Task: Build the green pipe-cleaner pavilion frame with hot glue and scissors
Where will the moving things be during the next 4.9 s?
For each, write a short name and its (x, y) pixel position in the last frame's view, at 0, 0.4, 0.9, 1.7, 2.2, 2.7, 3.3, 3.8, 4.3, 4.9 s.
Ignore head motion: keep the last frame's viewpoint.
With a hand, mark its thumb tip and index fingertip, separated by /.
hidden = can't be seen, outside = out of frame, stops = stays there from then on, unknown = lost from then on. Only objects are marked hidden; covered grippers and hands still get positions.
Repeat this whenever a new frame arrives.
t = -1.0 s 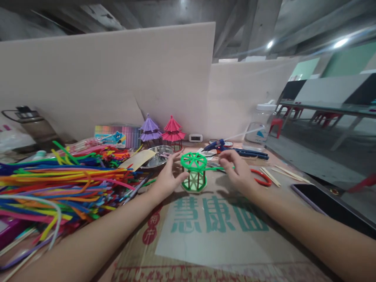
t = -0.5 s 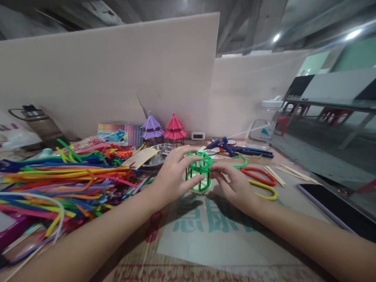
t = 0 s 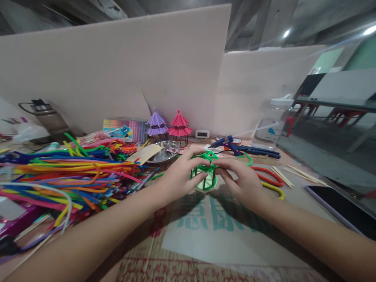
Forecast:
left hand: (209, 173)/(215, 166) (205, 171)/(212, 167) (205, 170)/(212, 169) (205, 171)/(210, 170) (204, 170)/(209, 169) (190, 152)/(193, 154) (199, 167)/(202, 165) (198, 165)/(200, 165) (204, 172)/(203, 161) (205, 174)/(206, 171)
right hand: (219, 171)/(211, 165) (217, 173)/(211, 166) (216, 173)/(211, 168) (216, 173)/(211, 167) (216, 172)/(211, 167) (218, 170)/(212, 167) (216, 170)/(212, 166) (225, 164)/(223, 156) (221, 169)/(215, 168) (217, 169)/(212, 171)

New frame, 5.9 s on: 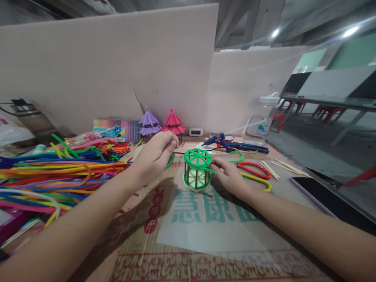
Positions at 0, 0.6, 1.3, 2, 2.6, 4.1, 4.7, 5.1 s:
green pipe-cleaner pavilion frame: (197, 169) (198, 169) (206, 159) (209, 150) (215, 143) (212, 146) (196, 167) (196, 169)
left hand: (175, 143)/(175, 151) (189, 158)/(180, 157) (186, 176)/(190, 175) (201, 168)/(202, 174) (228, 228)/(230, 232) (226, 230)/(226, 211) (199, 177)/(188, 146) (193, 171)/(189, 150)
right hand: (209, 165)/(203, 167) (210, 165)/(204, 165) (223, 162)/(214, 161) (224, 163)/(215, 168) (223, 147)/(222, 151) (221, 148)/(219, 151) (207, 167)/(205, 172) (208, 166)/(203, 167)

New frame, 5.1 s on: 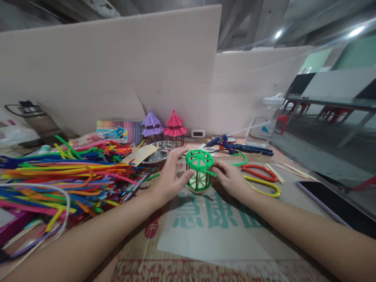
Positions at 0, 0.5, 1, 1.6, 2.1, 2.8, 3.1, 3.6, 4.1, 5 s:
scissors with red and yellow handles: (254, 177) (254, 177) (254, 177) (254, 177) (254, 177) (254, 177) (254, 177) (254, 177) (254, 177) (249, 169)
left hand: (195, 173)/(192, 152) (192, 169)/(197, 164) (188, 162)/(191, 165) (191, 160)/(184, 163) (181, 165)/(171, 180) (198, 170)/(194, 165) (197, 174)/(201, 165) (195, 169)/(197, 168) (199, 184)/(196, 152) (197, 184)/(195, 160)
right hand: (211, 168)/(205, 169) (211, 168)/(205, 169) (211, 168)/(206, 170) (211, 168)/(206, 169) (211, 168)/(206, 169) (211, 168)/(205, 168) (211, 168)/(205, 168) (222, 162)/(217, 158) (221, 151)/(220, 162) unknown

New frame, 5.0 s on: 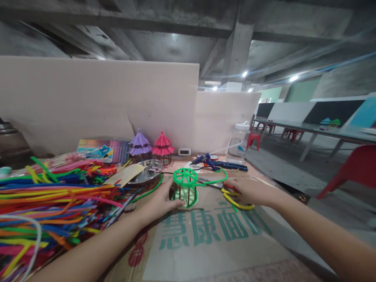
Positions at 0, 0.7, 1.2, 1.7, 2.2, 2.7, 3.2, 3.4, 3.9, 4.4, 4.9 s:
green pipe-cleaner pavilion frame: (185, 187) (179, 178) (183, 182) (189, 188) (189, 189) (190, 189) (190, 189) (187, 185) (187, 186) (184, 184) (186, 188)
scissors with red and yellow handles: (227, 185) (226, 181) (207, 183) (208, 182) (209, 182) (209, 182) (210, 182) (210, 179) (211, 181) (219, 174) (220, 184)
left hand: (185, 202)/(183, 179) (183, 188)/(176, 174) (188, 191)/(180, 177) (191, 196)/(185, 180) (190, 196)/(184, 180) (192, 197)/(186, 181) (192, 198)/(184, 181) (188, 192)/(181, 176) (188, 193)/(181, 174) (185, 193)/(179, 176) (186, 199)/(185, 178)

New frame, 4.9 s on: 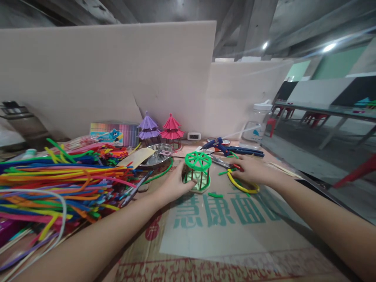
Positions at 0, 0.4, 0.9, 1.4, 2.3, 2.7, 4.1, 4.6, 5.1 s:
green pipe-cleaner pavilion frame: (197, 171) (195, 168) (195, 167) (195, 167) (195, 167) (191, 162) (195, 160) (189, 159) (189, 160)
scissors with red and yellow handles: (231, 168) (236, 171) (236, 171) (236, 171) (239, 162) (233, 169) (238, 172) stops
short green pipe-cleaner offcut: (216, 195) (216, 195) (241, 150) hidden hidden hidden hidden hidden hidden
left hand: (196, 181)/(196, 161) (194, 177)/(192, 159) (195, 175)/(193, 160) (195, 175)/(192, 161) (195, 177)/(192, 158) (195, 173)/(188, 152) (196, 175)/(187, 154) (191, 167)/(184, 153) (191, 167)/(184, 153)
right hand: (232, 170)/(228, 164) (224, 174)/(226, 177) (243, 155)/(245, 158) (251, 156)/(247, 156) (235, 166)/(234, 158) (222, 171)/(227, 161) (199, 176)/(205, 184) (219, 160)/(226, 166) (276, 231)/(282, 248)

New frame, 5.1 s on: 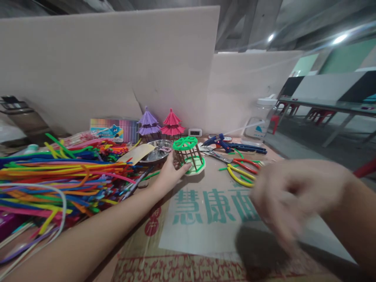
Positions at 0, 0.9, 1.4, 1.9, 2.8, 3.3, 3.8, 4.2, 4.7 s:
green pipe-cleaner pavilion frame: (189, 156) (197, 162) (198, 163) (198, 163) (198, 163) (198, 163) (198, 163) (200, 163) (204, 160)
left hand: (191, 163)/(184, 149) (194, 171)/(188, 152) (213, 178)/(217, 167) (208, 169)/(209, 169) (202, 166)/(202, 159) (210, 175)/(207, 155) (180, 155)/(182, 145) (195, 176)/(193, 155) (193, 175)/(191, 152)
right hand: (278, 230)/(284, 247) (226, 143)/(223, 145) (218, 160)/(214, 165) (211, 169)/(206, 172) (216, 158)/(214, 160) (209, 176)/(201, 176) (325, 260)/outside (209, 166)/(214, 163) (211, 168)/(214, 166)

